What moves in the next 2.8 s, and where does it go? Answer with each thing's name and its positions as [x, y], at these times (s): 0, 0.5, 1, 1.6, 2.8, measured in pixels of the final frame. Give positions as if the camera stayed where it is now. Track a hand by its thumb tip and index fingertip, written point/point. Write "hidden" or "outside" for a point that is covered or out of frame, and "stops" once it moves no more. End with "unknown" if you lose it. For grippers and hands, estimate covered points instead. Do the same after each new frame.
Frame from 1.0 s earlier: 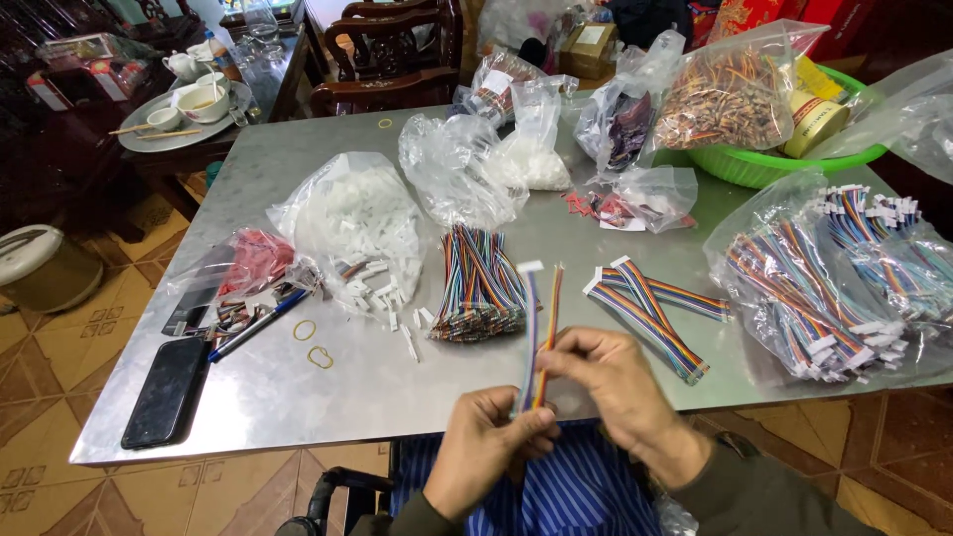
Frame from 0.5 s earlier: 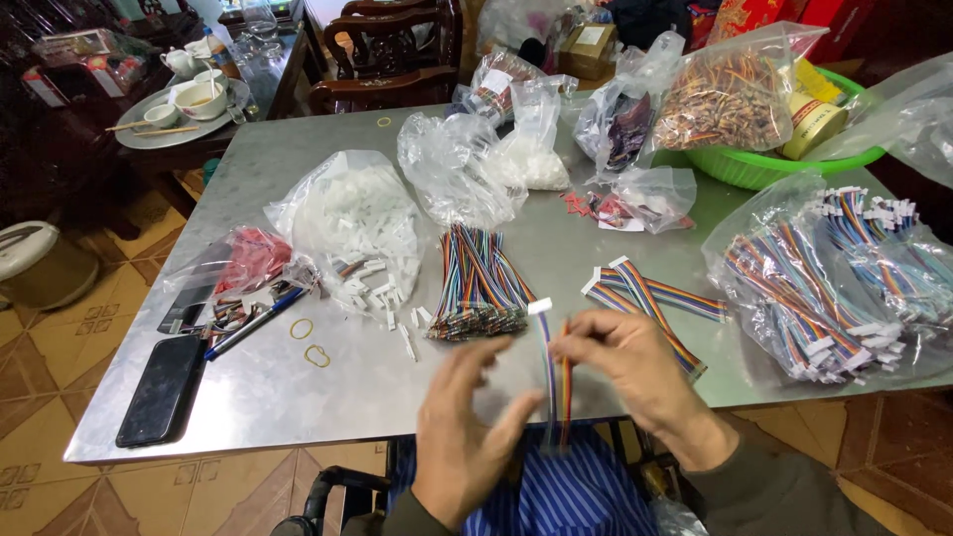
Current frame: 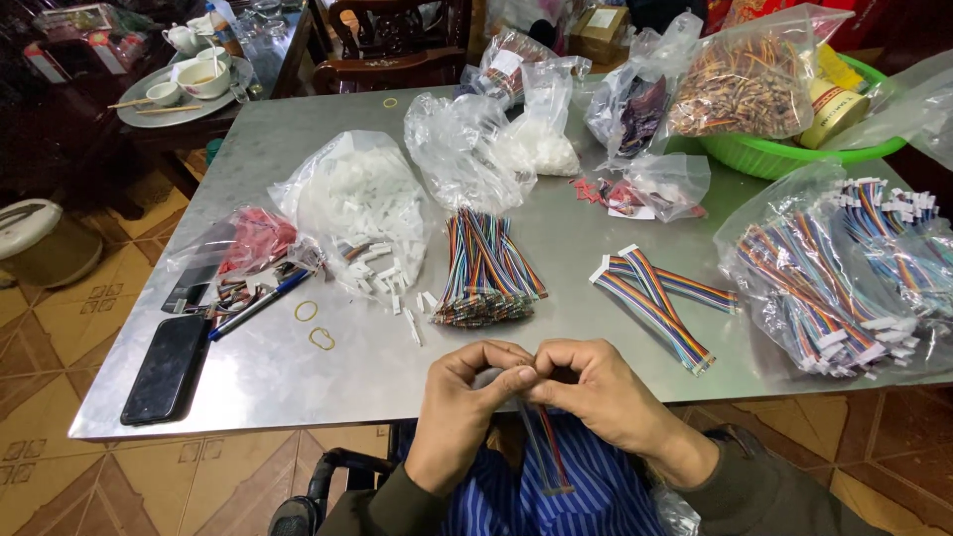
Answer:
rainbow ribbon cable with white connector: [542, 429] [544, 407] [565, 403] [576, 424] [573, 413]
left hand: [533, 373]/[526, 373] [522, 362]/[513, 373] [509, 359]/[519, 348] [506, 353]/[514, 336] [520, 361]/[518, 340]
right hand: [520, 388]/[544, 398] [522, 377]/[533, 388] [534, 357]/[536, 368] [535, 358]/[532, 370] [541, 360]/[546, 377]

